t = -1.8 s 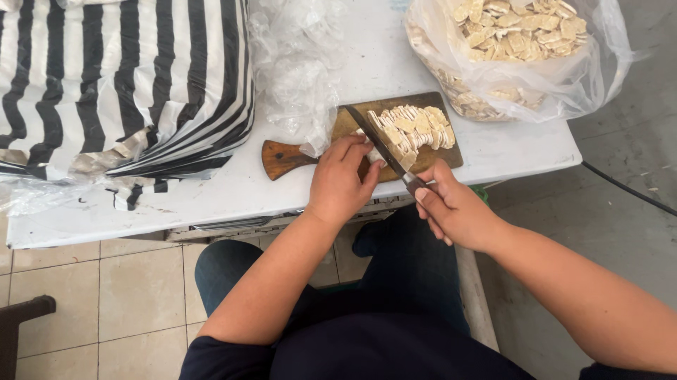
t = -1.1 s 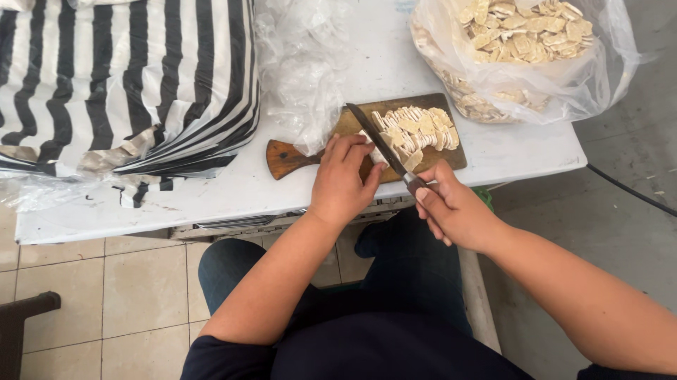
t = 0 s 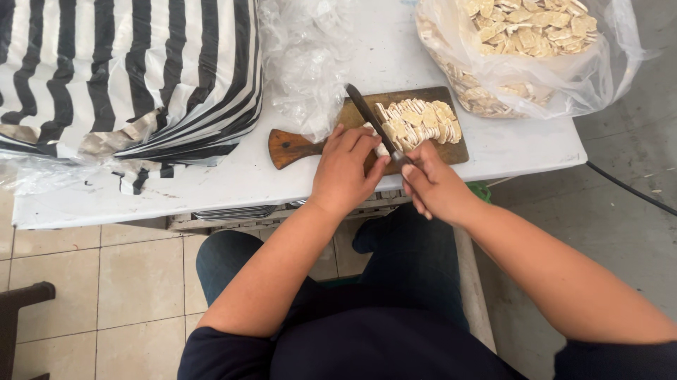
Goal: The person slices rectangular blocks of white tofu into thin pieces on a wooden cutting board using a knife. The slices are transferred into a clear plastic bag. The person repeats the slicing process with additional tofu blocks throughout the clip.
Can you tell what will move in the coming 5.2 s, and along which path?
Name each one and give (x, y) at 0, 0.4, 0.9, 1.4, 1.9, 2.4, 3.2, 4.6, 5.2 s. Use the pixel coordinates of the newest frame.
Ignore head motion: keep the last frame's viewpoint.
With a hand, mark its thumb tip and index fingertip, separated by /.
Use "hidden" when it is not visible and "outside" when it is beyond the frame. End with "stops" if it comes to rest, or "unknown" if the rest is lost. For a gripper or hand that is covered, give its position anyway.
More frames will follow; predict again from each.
knife with brown handle: (389, 146) (395, 150) (399, 161) (390, 150) (391, 145) (400, 164) (400, 162) (398, 158) (387, 150)
right hand: (405, 170)/(409, 164) (416, 179)/(417, 169) (418, 191)/(420, 183) (406, 182)/(406, 174) (410, 172)/(412, 162) (423, 195)/(424, 185) (420, 193)/(422, 184) (418, 190)/(419, 179) (402, 181)/(405, 174)

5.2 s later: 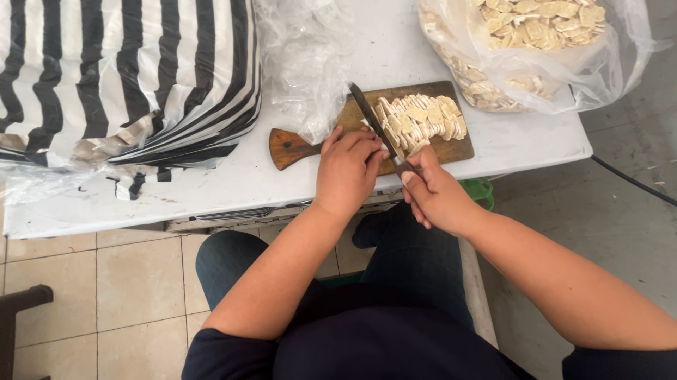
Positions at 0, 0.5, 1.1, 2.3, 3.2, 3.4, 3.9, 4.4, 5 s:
knife with brown handle: (389, 147) (394, 143) (396, 155) (408, 136) (418, 140) (417, 143) (423, 133) (437, 124) (441, 128)
left hand: (384, 153)/(379, 145) (384, 154)/(379, 147) (384, 154)/(379, 150) (387, 143)/(385, 110) (400, 153)/(407, 118) (409, 152)/(414, 118) (389, 120)/(386, 106) (333, 124)/(339, 107) (327, 159)/(307, 132)
right hand: (405, 179)/(408, 171) (412, 173)/(414, 163) (413, 185)/(415, 175) (434, 159)/(428, 157) (437, 183)/(440, 157) (434, 184)/(438, 159) (444, 168)/(444, 149) (458, 153)/(453, 142) (458, 160)/(459, 139)

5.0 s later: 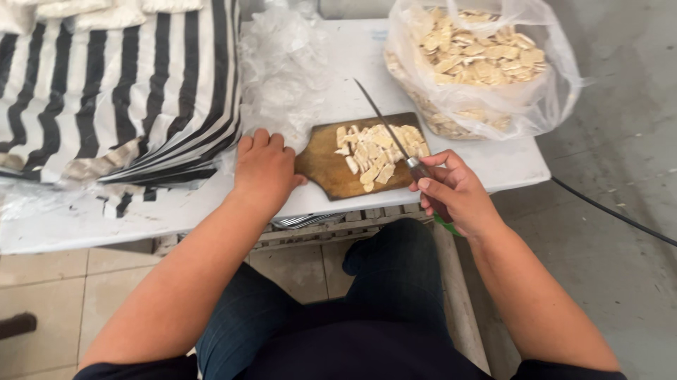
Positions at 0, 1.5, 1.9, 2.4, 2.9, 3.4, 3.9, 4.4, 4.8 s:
knife with brown handle: (405, 154) (600, 90) (550, 128) (574, 23) (547, 52) (563, 41) (575, 3) (499, 61) (498, 63)
wooden cutting board: (358, 157) (437, 154) (425, 96) (459, 60) (458, 23) (463, 40) (457, 42) (450, 35) (453, 28)
pile of thin tofu slices: (380, 150) (464, 140) (461, 79) (493, 46) (484, 14) (495, 37) (495, 39) (504, 39) hidden
clear plastic bag of slices: (481, 70) (481, 70) (481, 70) (494, 50) (489, 66) (489, 66) (487, 64) (476, 63) (476, 63)
left hand: (304, 185)/(285, 161) (333, 175)/(328, 125) (340, 134)/(312, 108) (393, 84)/(361, 59) (412, 51)/(377, 25) (416, 57)/(385, 27) (413, 57)/(382, 24) (418, 49)/(392, 17) (414, 45)/(382, 14)
right hand: (422, 182)/(423, 164) (613, 130)/(620, 107) (577, 158)/(573, 145) (589, 49)/(596, 36) (574, 70)/(569, 65) (581, 63)/(577, 58) (586, 28)/(590, 21) (533, 79)/(524, 75) (523, 77)/(517, 79)

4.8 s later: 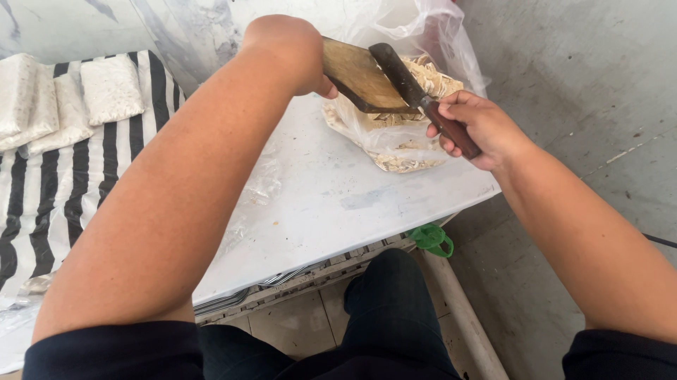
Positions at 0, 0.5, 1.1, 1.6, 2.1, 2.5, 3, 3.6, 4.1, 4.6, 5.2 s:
knife with brown handle: (419, 96) (417, 91) (428, 93) (433, 102) (438, 108) (417, 170) (335, 205) (320, 182) (323, 181) (328, 185) (353, 189)
wooden cutting board: (362, 77) (336, 71) (307, 75) (316, 200) (315, 204) (306, 201) stops
plastic-wrapped white tofu block: hidden hidden hidden hidden hidden hidden hidden hidden hidden (249, 154) (303, 196)
left hand: (331, 99)/(294, 76) (300, 95)/(259, 70) (262, 107)/(224, 76) (252, 246)/(227, 230) (266, 252)/(248, 221) (254, 245)/(240, 210) (255, 248)/(254, 220) (12, 99)/outside (43, 117)/(10, 113) (205, 182)/(203, 156) (311, 234)/(282, 185)
right hand: (444, 105)/(441, 106) (442, 96)/(440, 101) (450, 97)/(447, 98) (448, 115)/(450, 109) (461, 125)/(461, 114) (452, 191)/(442, 177) (358, 228)/(354, 209) (340, 206)/(337, 193) (343, 205)/(339, 193) (347, 212)/(346, 196) (371, 217)/(370, 201)

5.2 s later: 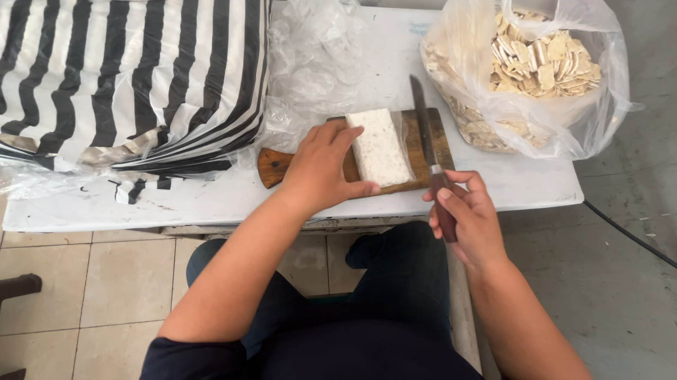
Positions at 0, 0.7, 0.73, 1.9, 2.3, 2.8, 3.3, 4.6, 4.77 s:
knife with brown handle: (431, 156) (410, 181) (411, 181) (412, 179) (410, 177) (386, 134) (397, 154) (415, 197) (401, 179)
left hand: (374, 190)/(357, 129) (401, 198)/(375, 130) (401, 198)/(375, 130) (382, 168)/(364, 124) (390, 179)/(377, 135) (390, 178)/(375, 135) (389, 177)/(373, 135) stops
right hand: (442, 191)/(444, 175) (430, 214)/(425, 194) (430, 214)/(425, 194) (432, 210)/(426, 194) (428, 206)/(423, 189) (397, 155)/(396, 142) (411, 177)/(408, 163) (432, 227)/(427, 210) (415, 205)/(412, 190)

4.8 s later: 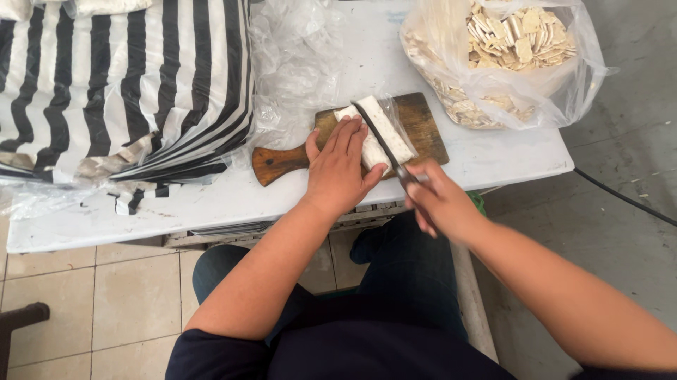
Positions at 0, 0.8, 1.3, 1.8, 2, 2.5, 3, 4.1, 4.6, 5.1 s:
knife with brown handle: (396, 165) (428, 102) (419, 46) (433, 33) (439, 35) (460, 30) (557, 17) (440, 38) (445, 32) (430, 61)
plastic-wrapped white tofu block: (374, 137) (373, 136) (366, 130) (376, 122) (395, 126) (403, 119) (460, 114) (364, 123) (340, 109) (360, 143)
white tofu half-block strip: hidden hidden hidden (354, 125) (360, 131) (343, 121) (352, 131) (343, 165) (343, 165) hidden
left hand: (383, 167)/(362, 128) (380, 161)/(344, 122) (380, 152)/(344, 111) (370, 107)/(368, 100) (376, 116)/(376, 110) (338, 106)/(344, 94) (363, 115)/(342, 87) (377, 133)/(360, 104) (351, 107)/(336, 93) (349, 111)/(356, 115)
right hand: (411, 188)/(407, 174) (417, 151)/(424, 141) (392, 113)/(405, 97) (400, 106)/(415, 84) (406, 104)/(416, 85) (418, 99)/(433, 82) (481, 97)/(503, 73) (391, 112)/(415, 98) (387, 108)/(413, 97) (370, 129)/(395, 116)

